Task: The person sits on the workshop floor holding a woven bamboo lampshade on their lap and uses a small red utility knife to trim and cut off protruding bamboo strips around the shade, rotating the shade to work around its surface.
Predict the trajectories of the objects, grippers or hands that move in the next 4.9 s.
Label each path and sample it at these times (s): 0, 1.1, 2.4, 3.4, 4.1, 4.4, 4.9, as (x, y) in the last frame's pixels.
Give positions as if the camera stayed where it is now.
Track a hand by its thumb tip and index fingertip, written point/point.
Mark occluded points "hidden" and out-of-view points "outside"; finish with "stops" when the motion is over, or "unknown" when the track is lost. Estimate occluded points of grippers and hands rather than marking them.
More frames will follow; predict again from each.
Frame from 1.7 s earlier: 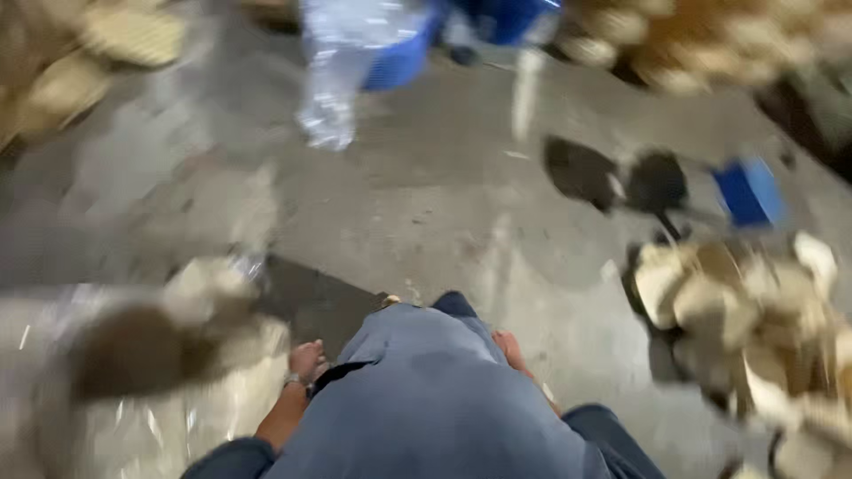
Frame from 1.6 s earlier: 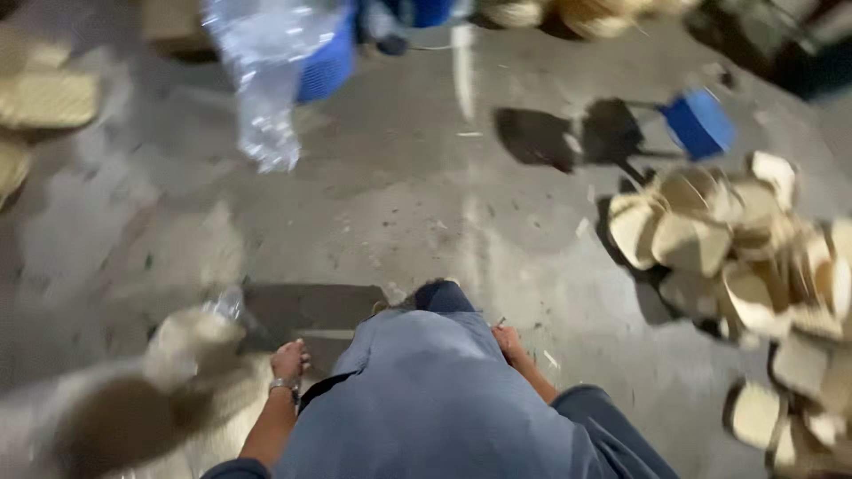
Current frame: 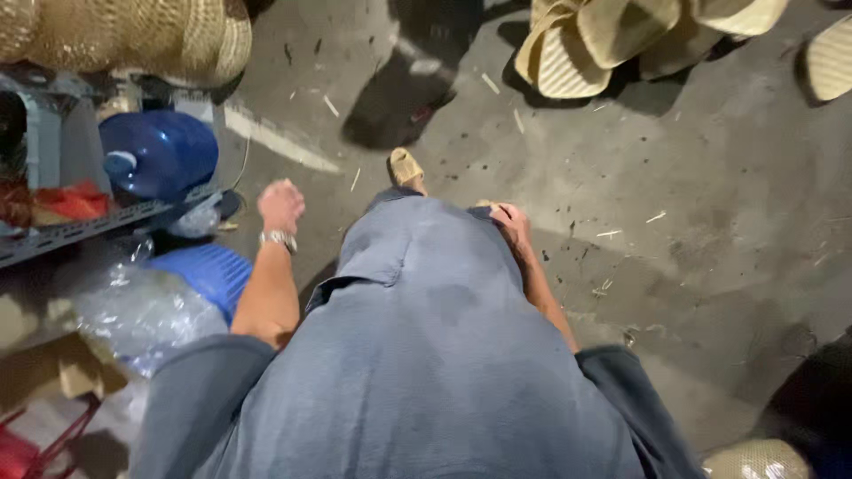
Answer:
small red utility knife: (422, 114) (422, 114) (429, 97) outside outside outside outside
left hand: (293, 169)/(291, 172) (398, 220)/(375, 202) (370, 182)/(364, 187) outside outside outside outside
right hand: (490, 200)/(494, 196) (455, 138)/(446, 115) (433, 128)/(444, 129) outside outside outside outside

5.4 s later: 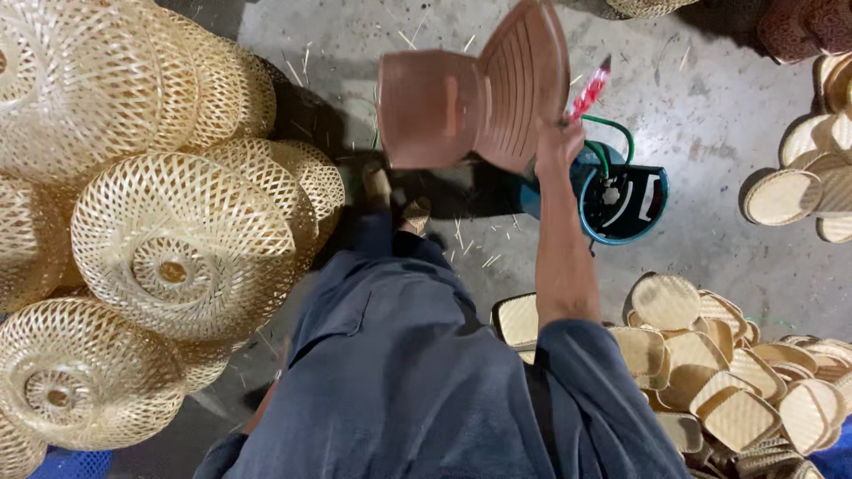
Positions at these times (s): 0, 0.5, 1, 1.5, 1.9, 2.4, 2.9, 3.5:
small red utility knife: (587, 97) (650, 92) (671, 129) outside outside outside outside outside
brown plastic chair: (482, 106) (542, 61) (557, 89) outside outside (410, 41) (426, 44) hidden
left hand: (313, 320)/(310, 324) (309, 284)/(307, 290) (303, 227)/(299, 233) (264, 65)/(256, 77) outside (446, 11)/(443, 10) (454, 35)/(451, 36) (473, 30)/(463, 29)
right hand: (544, 112)/(558, 111) (591, 88)/(611, 99) (627, 101)/(627, 115) outside outside outside outside outside

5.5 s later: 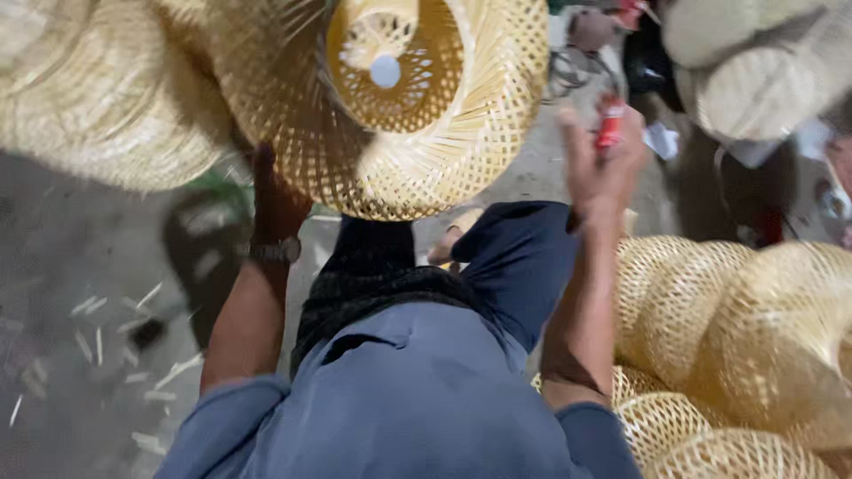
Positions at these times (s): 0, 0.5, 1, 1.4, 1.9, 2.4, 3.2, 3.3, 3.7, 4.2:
small red utility knife: (607, 133) (528, 166) (536, 205) (530, 226) (537, 205) (550, 169) (560, 271) (561, 279) (550, 266) (578, 192)
woven bamboo lampshade: (383, 87) (393, 126) (418, 131) (418, 131) (392, 97) (395, 106) (419, 102) (429, 105) (431, 102) (416, 90)
left hand: (263, 144)/(295, 125) (264, 147)/(284, 135) (329, 175)/(329, 148) (430, 72)/(427, 73) (489, 64)/(463, 53) (496, 81)/(473, 45) (459, 42)/(449, 42) (456, 35)/(445, 46) (456, 20)/(449, 44) (484, 29)/(482, 38)
right hand: (574, 108)/(586, 99) (514, 160)/(506, 166) (512, 204)/(515, 196) (512, 218)/(513, 208) (560, 205)/(567, 184) (523, 176)/(578, 123) (596, 179)/(581, 194) (589, 184)/(573, 180) (597, 178)/(579, 160) (569, 172)/(563, 153)

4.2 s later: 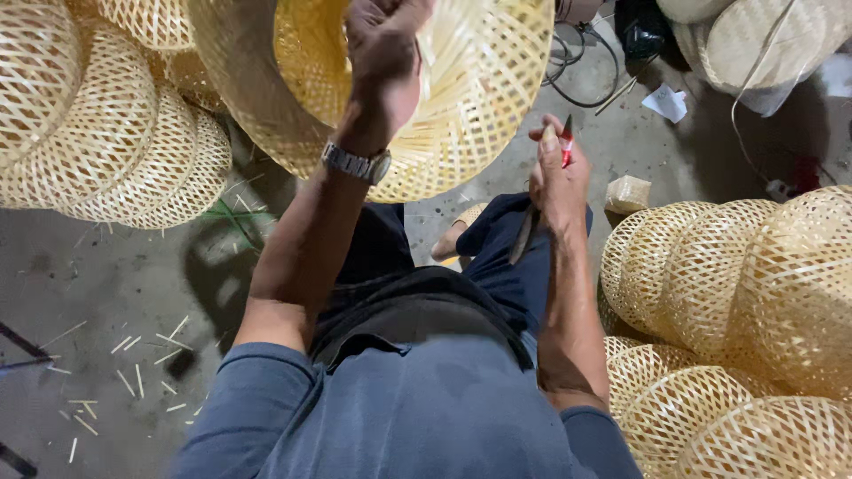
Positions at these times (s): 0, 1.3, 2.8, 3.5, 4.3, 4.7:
small red utility knife: (564, 154) hidden (560, 229) (577, 168) (581, 194) (583, 185)
woven bamboo lampshade: (370, 73) (386, 72) (392, 48) (433, 27) (437, 67) (433, 88)
left hand: outside/(426, 6) (451, 12)/(441, 25) outside (474, 10)/(451, 25) (478, 15)/(480, 25) (473, 24)/(448, 53)
right hand: (550, 134)/(543, 117) (549, 160)/(550, 128) (591, 124)/(608, 93) (556, 157)/(566, 127) (566, 177)/(558, 171) (553, 171)/(568, 151)

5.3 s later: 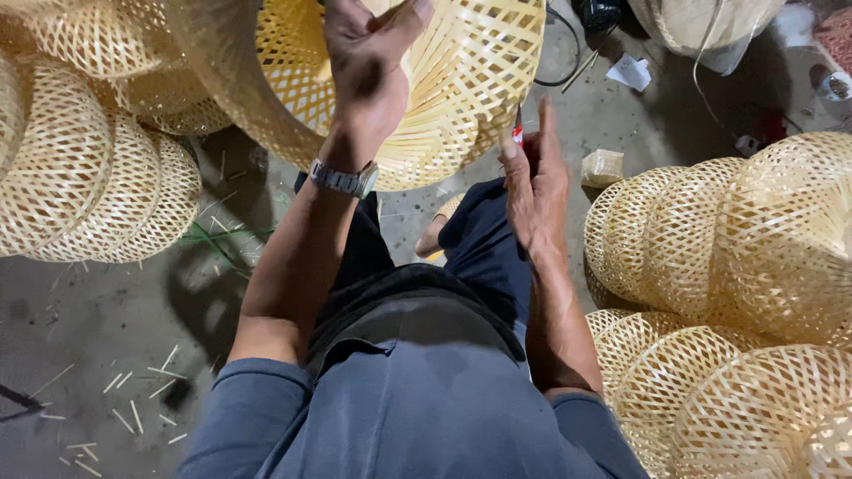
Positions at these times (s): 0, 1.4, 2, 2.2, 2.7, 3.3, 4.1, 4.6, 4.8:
small red utility knife: (518, 136) (548, 220) (530, 127) (533, 124) hidden hidden (495, 111) (557, 142) (561, 146)
woven bamboo lampshade: (359, 67) (335, 67) (360, 68) (358, 69) (380, 77) (369, 73) (342, 48) (336, 53) (388, 51)
left hand: (414, 8)/(369, 28) (400, 26)/outside (389, 27)/outside (395, 31)/outside (394, 24)/(390, 10) (382, 12)/(373, 2) (447, 27)/outside outside outside
right hand: (509, 144)/(548, 101) (591, 112)/(617, 82) (515, 138)/(575, 74) (508, 133)/(561, 77) (518, 135)/(533, 93) (629, 122)/(656, 85) (489, 126)/(548, 51) (548, 122)/(533, 115) (554, 134)/(538, 127)

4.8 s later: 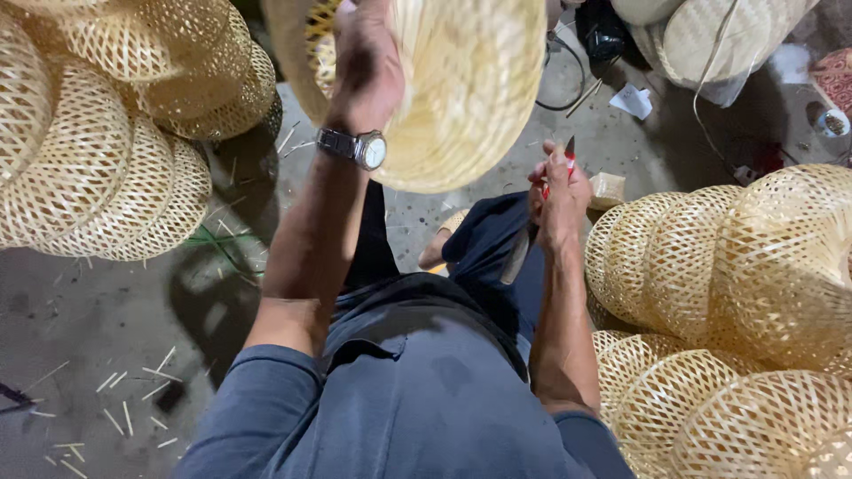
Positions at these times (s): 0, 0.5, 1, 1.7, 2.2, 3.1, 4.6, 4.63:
small red utility knife: (567, 166) (546, 149) (521, 127) hidden hidden hidden (534, 124) (533, 123)
woven bamboo lampshade: (406, 69) (383, 83) (375, 68) (376, 74) (370, 70) (368, 79) (349, 63) (348, 62)
left hand: (392, 3)/(395, 17) (427, 15)/(428, 27) (443, 12)/(434, 2) (450, 17)/(435, 11) (445, 39)/(423, 19) (440, 83)/(397, 44) (469, 35)/(419, 10) (467, 40)/(417, 20)
right hand: (561, 154)/(546, 147) (518, 163)/(537, 133) (512, 128)/(559, 87) (506, 120)/(535, 75) (551, 140)/(579, 93) (523, 155)/(554, 92) (525, 133)/(573, 73) (525, 132)/(573, 72)

